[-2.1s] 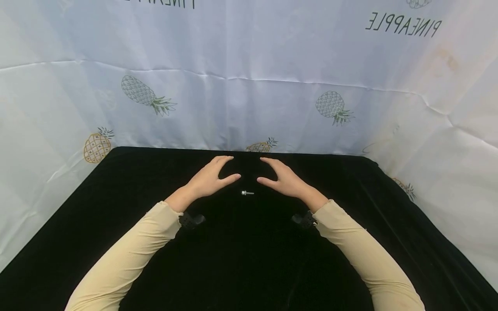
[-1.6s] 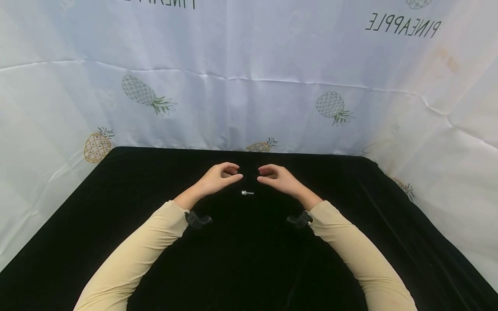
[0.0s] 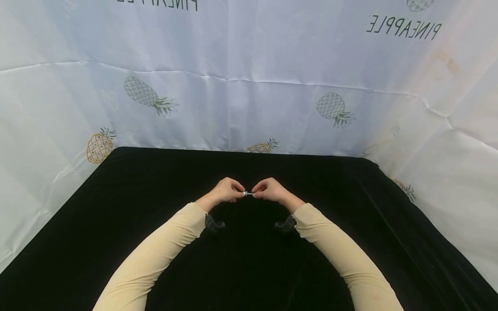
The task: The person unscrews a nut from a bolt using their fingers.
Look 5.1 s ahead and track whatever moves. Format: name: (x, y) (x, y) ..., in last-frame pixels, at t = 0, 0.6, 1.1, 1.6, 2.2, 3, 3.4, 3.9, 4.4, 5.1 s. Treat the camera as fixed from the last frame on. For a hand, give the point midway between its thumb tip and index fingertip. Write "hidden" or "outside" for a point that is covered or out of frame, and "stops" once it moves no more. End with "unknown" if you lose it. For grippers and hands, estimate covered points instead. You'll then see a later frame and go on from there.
silver bolt: (248, 194) (248, 192) (250, 184) (251, 177) stops
small silver nut: (246, 194) (247, 192) (248, 184) (249, 177) stops
left hand: (244, 196) (243, 194) (245, 184) (246, 177) stops
right hand: (253, 196) (253, 195) (254, 185) (256, 178) (256, 176) (251, 176) stops

